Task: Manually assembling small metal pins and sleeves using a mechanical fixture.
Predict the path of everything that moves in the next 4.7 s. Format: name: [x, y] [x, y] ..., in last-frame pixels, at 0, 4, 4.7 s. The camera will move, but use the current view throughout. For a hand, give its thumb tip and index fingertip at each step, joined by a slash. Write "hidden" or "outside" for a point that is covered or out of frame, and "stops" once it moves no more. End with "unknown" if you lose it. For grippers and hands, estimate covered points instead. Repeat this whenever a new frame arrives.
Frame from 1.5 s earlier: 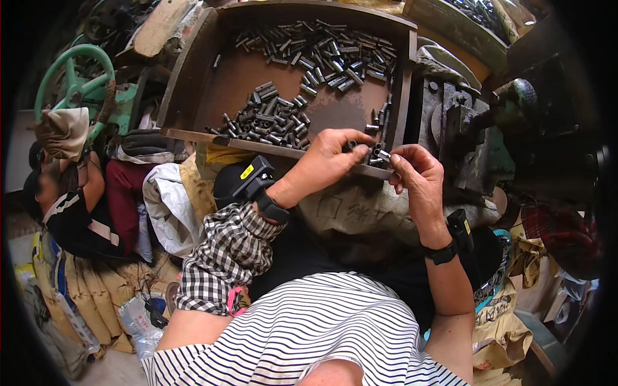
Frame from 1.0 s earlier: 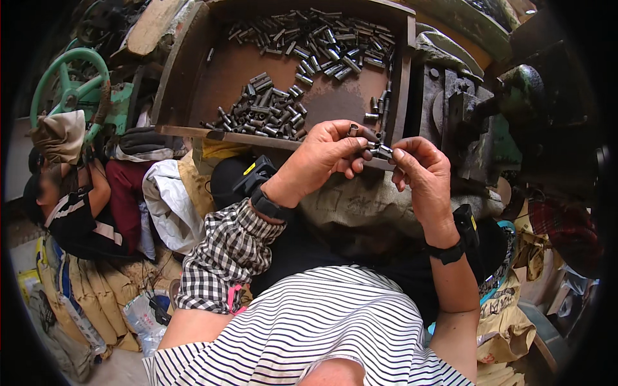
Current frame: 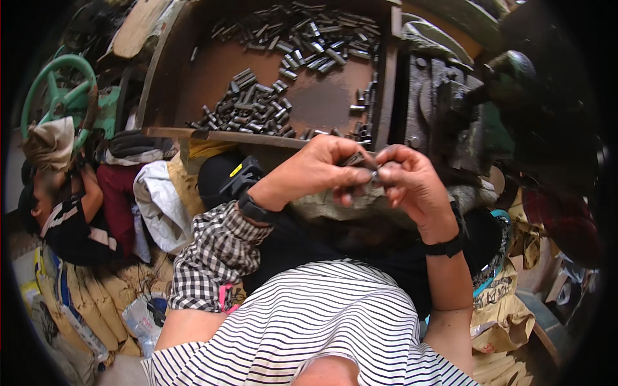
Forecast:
left hand: [370, 177]/[372, 171] [271, 108]/[267, 95] [258, 104]/[249, 95]
right hand: [384, 170]/[381, 161] [487, 239]/[498, 206] [296, 123]/[293, 110]

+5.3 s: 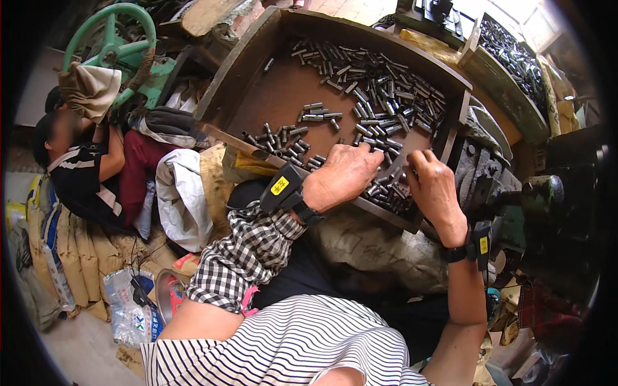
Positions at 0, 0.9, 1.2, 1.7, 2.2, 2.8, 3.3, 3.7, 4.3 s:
small steel pin with sleeve: hidden [413, 182] [420, 182] [420, 182] [422, 181] [413, 210] [381, 144] hidden hidden
handful of steel sleeves: [385, 188] [395, 199] stops
left hand: [373, 168]/[370, 162] [392, 177]/[394, 166] [407, 185]/[413, 176] [413, 176]/[417, 173] [412, 171]/[418, 172] [411, 221]/[419, 206] [383, 157]/[389, 152] [381, 173]/[379, 163] [368, 162]/[365, 160]
right hand: [409, 171]/[414, 163] [413, 189]/[419, 185] [430, 189]/[428, 183] [433, 188]/[430, 184] [436, 188]/[435, 184] [424, 209]/[419, 189] [411, 189]/[414, 185] [410, 196]/[418, 187] [411, 194]/[420, 187]

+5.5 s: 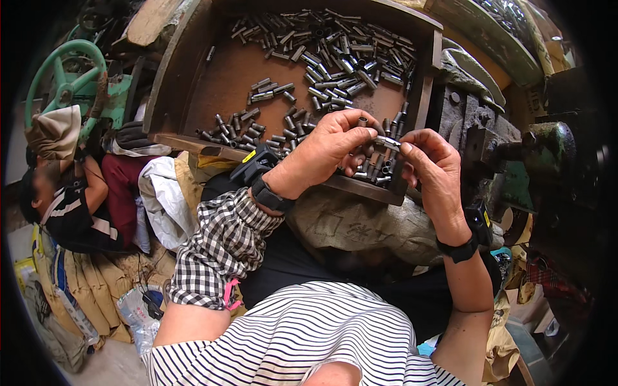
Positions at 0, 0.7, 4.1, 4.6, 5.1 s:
small steel pin with sleeve: [388, 143] [390, 148] [478, 148] [436, 153] hidden
left hand: [374, 131]/[379, 129] [381, 132]/[382, 137] [480, 150]/[476, 144] [437, 141]/[432, 122] [350, 136]/[353, 128]

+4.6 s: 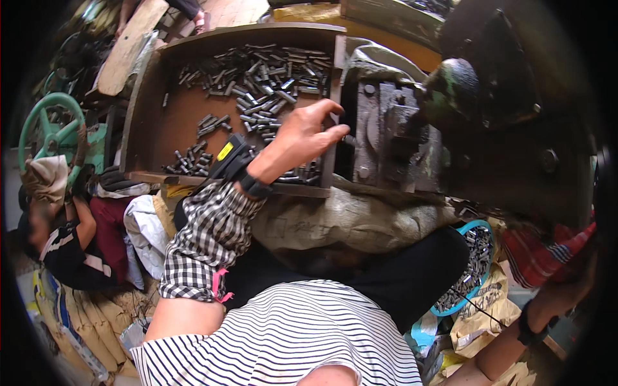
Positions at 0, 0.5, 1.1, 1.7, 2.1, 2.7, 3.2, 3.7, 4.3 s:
green press handwheel wrapped in red plaid cloth: [548, 251] [470, 207] stops
small steel pin with sleeve: hidden hidden hidden hidden hidden [296, 124] [317, 140] [319, 142] [318, 157]
left hand: [343, 129]/[339, 115] [277, 144]/[277, 138] [285, 146]/[287, 141] [296, 137]/[290, 135] [307, 139]/[303, 131] [298, 130]/[294, 127] [303, 136]/[311, 134] unknown
right hand: [585, 262]/[594, 243] [336, 168]/[333, 158] [301, 113]/[302, 109] [314, 152]/[317, 149] [313, 150]/[310, 156] [298, 174]/[302, 173] [334, 137]/[333, 134] [336, 137]/[335, 136] [332, 148]/[332, 144]

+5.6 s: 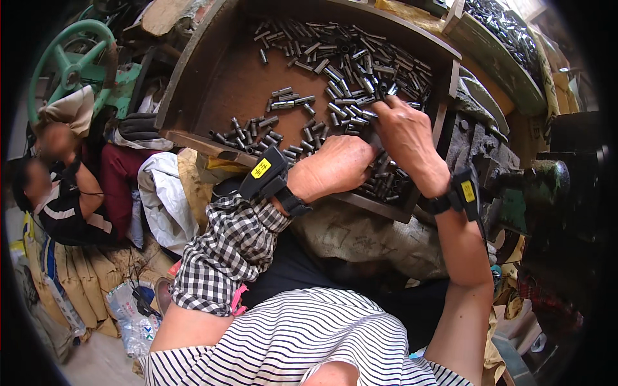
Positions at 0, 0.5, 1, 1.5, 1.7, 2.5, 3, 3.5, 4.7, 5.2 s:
small steel pin with sleeve: hidden hidden [397, 157] [384, 137] [396, 145] [398, 150] [398, 169] hidden [453, 138] [460, 146]
small steel pin with sleeve: hidden [392, 129] [408, 168] [426, 161] [422, 163] [411, 166] [408, 189] [377, 143] [466, 159] [468, 163]
left hand: [364, 169]/[363, 158] [378, 150]/[380, 146] [408, 170]/[406, 166] [394, 146]/[394, 145] [396, 151]/[399, 151] [403, 158]/[403, 159] [408, 185]/[405, 180] [375, 141]/[378, 138] [460, 151]/[457, 150] [469, 166]/[467, 161]
right hand: [386, 119]/[383, 115] [395, 138]/[405, 130] [413, 175]/[412, 172] [427, 172]/[428, 167] [434, 166]/[433, 161] [429, 167]/[429, 164] [424, 183]/[423, 174] [441, 223]/[455, 202] unknown

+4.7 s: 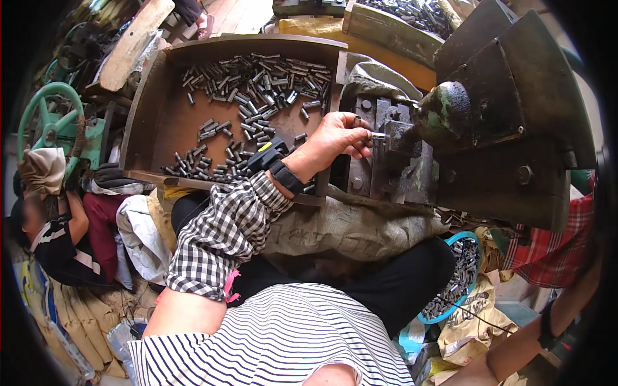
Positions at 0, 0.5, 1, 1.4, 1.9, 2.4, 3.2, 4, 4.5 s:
green press handwheel wrapped in red plaid cloth: hidden [548, 251] [546, 263] [550, 260] [539, 254] [522, 241] stops
small steel pin with sleeve: [358, 121] [367, 126] [368, 134] [378, 139] [386, 140] hidden hidden hidden hidden
left hand: [368, 130]/[368, 130] [382, 141]/[380, 137] [369, 141]/[368, 131] [373, 139]/[376, 136] [380, 143]/[378, 137] [285, 154]/[287, 143] [279, 156]/[283, 150] [290, 141]/[300, 144] [297, 142]/[305, 146]

